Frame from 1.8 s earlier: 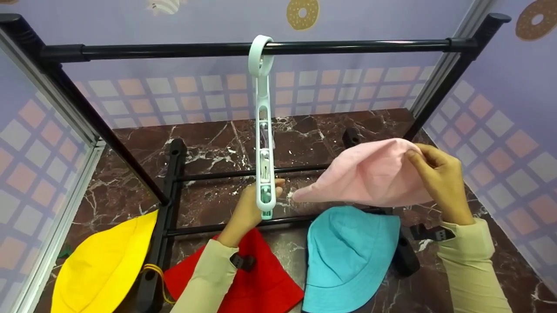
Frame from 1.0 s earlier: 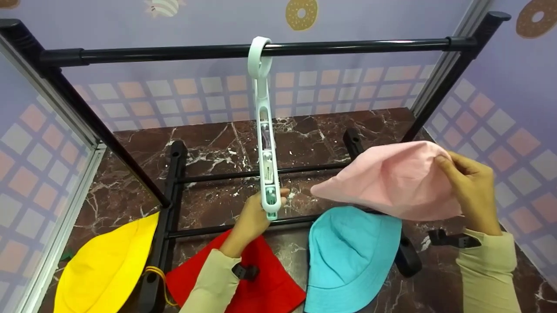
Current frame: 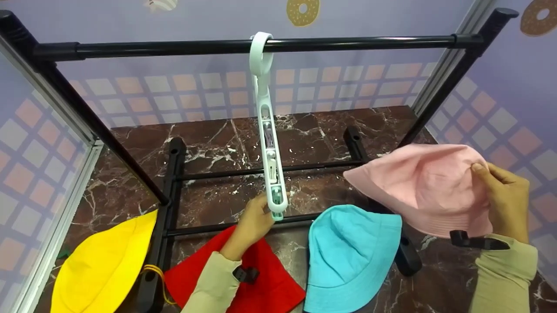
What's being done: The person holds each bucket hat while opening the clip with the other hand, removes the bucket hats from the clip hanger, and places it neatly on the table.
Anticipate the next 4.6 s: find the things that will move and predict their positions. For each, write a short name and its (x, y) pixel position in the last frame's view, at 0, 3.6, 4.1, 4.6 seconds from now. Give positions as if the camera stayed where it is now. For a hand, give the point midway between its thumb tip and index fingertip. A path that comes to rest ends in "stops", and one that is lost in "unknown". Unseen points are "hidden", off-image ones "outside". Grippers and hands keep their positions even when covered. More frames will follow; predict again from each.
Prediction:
left hand: (281, 200) (288, 209) stops

